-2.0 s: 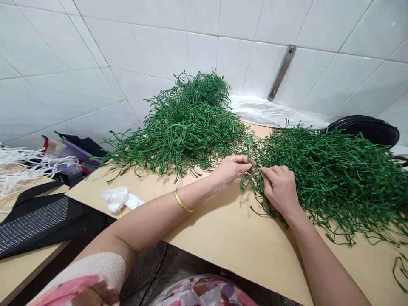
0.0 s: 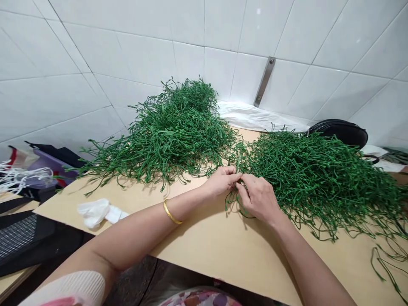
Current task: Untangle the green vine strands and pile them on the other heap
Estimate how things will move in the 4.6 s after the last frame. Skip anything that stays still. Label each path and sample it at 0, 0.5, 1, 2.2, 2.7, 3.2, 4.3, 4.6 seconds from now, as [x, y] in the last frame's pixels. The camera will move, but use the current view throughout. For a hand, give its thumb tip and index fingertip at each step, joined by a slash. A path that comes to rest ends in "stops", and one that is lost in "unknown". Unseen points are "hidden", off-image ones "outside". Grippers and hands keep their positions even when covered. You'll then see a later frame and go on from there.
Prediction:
small bunch of green vine strands: [236, 183] [232, 179] [233, 168] [241, 175] [245, 179] stops
left hand: [247, 175]/[235, 179] [246, 169]/[233, 173] [239, 164]/[237, 169] [242, 174]/[239, 173] [247, 183]/[244, 184] [242, 185]/[240, 187] [242, 181]/[238, 182] [240, 182]/[238, 184]
right hand: [239, 185]/[241, 187] [241, 190]/[246, 203] [258, 177]/[256, 177] [252, 176]/[246, 177] [248, 179]/[243, 177] [248, 184]/[246, 185] [245, 182]/[240, 179] [246, 181]/[240, 181]

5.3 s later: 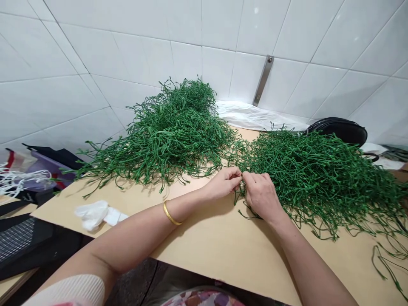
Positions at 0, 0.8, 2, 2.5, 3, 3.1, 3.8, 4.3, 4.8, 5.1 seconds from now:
tangled clump of green vine strands: hidden hidden hidden hidden hidden hidden hidden [254, 167] [267, 110] [280, 83]
left hand: [244, 180]/[240, 184] [240, 170]/[235, 169] [241, 173]/[238, 171] [241, 173]/[237, 172] [240, 170]/[234, 170] [237, 167]/[234, 168] [248, 173]/[243, 179] [251, 200]/[248, 208] [252, 198]/[250, 185] [247, 192]/[248, 180]
right hand: [248, 183]/[243, 183] [254, 173]/[257, 180] [249, 175]/[245, 177] [244, 180]/[242, 171] [237, 184]/[237, 185] [238, 183]/[237, 183] [261, 175]/[258, 168] [254, 161]/[255, 159] [279, 108]/[277, 109] [290, 88]/[292, 82]

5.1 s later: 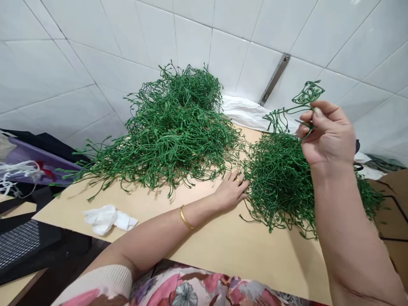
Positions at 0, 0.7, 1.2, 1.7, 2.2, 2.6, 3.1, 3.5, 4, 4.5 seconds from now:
tangled clump of green vine strands: [301, 105] [271, 171] [252, 174] [247, 176] [251, 181] [250, 186] [244, 191] [239, 185] [246, 187] [243, 196]
left hand: [249, 197]/[250, 185] [273, 163]/[269, 172] [259, 162]/[249, 163] [249, 169]/[244, 169] [245, 172]/[237, 169] [250, 184]/[249, 191] [247, 170]/[240, 173] [248, 180]/[239, 179] [251, 186]/[242, 188] [251, 192]/[243, 192]
right hand: [310, 113]/[313, 107] [281, 163]/[281, 155] [259, 177]/[257, 171] [255, 180]/[255, 176] [255, 178]/[253, 176] [259, 175]/[258, 172] [250, 192]/[244, 187] [278, 178]/[270, 174] [252, 184]/[245, 182] [251, 187]/[250, 193]

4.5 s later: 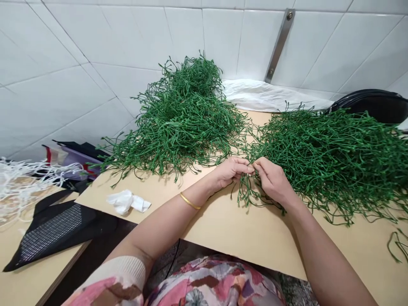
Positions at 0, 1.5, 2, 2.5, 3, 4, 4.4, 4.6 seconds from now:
tangled clump of green vine strands: [249, 177] [248, 168] [256, 174] [250, 176] [247, 177] [252, 178] [249, 177] [252, 180]
left hand: [256, 172]/[249, 173] [251, 157]/[245, 163] [257, 170]/[252, 172] [252, 165]/[245, 167] [253, 170]/[241, 170] [258, 168]/[249, 170] [257, 171]/[251, 173] [259, 177]/[252, 179]
right hand: [256, 166]/[256, 174] [268, 165]/[261, 160] [262, 163]/[256, 167] [254, 171]/[248, 163] [255, 172]/[250, 167] [260, 160]/[260, 173] [254, 165]/[262, 177] [259, 168]/[266, 184]

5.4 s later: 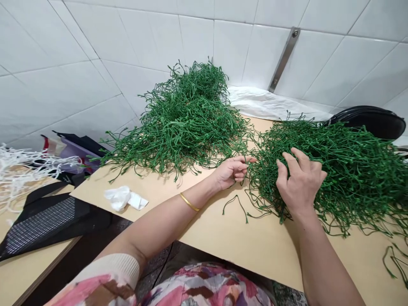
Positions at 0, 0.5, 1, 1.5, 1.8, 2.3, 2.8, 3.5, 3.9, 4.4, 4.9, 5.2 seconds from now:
tangled clump of green vine strands: [247, 168] [250, 172] [253, 173] [251, 172] [251, 172] [251, 170] [250, 173] [251, 175] [249, 180] [247, 172] [248, 175] [246, 177]
left hand: [249, 169]/[256, 162] [252, 173]/[258, 167] [254, 175]/[250, 170] [253, 173]/[247, 168] [252, 172]/[247, 167] [252, 172]/[246, 166] [253, 172]/[245, 167] [252, 171]/[251, 168] [250, 170]/[257, 166] [252, 166]/[257, 156] [254, 166]/[259, 160] [255, 165]/[258, 165]
right hand: [279, 164]/[282, 155] [259, 175]/[254, 177] [261, 174]/[256, 174] [255, 175]/[251, 168] [257, 174]/[254, 167] [263, 174]/[256, 166] [256, 174]/[251, 171] [263, 168]/[258, 171] [255, 175]/[249, 174] [275, 169]/[270, 159] [254, 173]/[249, 169] [251, 173]/[248, 175]

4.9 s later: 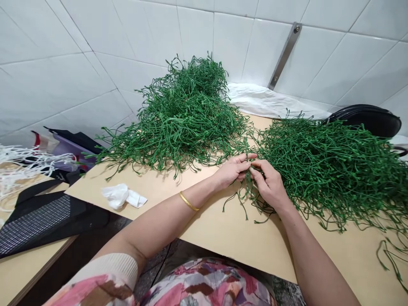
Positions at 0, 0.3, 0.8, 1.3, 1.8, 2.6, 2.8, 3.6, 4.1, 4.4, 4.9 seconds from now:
tangled clump of green vine strands: [248, 173] [246, 175] [246, 176] [247, 168] [249, 171] [250, 171] [248, 170] [253, 177] [236, 157] stops
single bent green vine strand: [237, 193] [237, 193] [237, 193] [237, 193] [237, 193] [237, 193] [237, 193] [237, 193] [235, 196] [240, 171] hidden
left hand: [255, 163]/[259, 157] [255, 162]/[258, 162] [258, 165]/[260, 165] [249, 162]/[247, 162] [255, 166]/[246, 168] [252, 176]/[248, 176] [253, 175]/[248, 176] [259, 190]/[257, 187] [242, 148]/[236, 151] [246, 155]/[239, 154] [246, 156]/[238, 154]
right hand: [254, 170]/[249, 167] [251, 170]/[247, 172] [259, 169]/[260, 181] [272, 161]/[272, 166] [255, 170]/[253, 169] [255, 170]/[252, 173] [253, 172]/[249, 173] [271, 175]/[272, 188] [241, 204]/[242, 201] [238, 182]/[240, 177] [248, 172]/[250, 160]

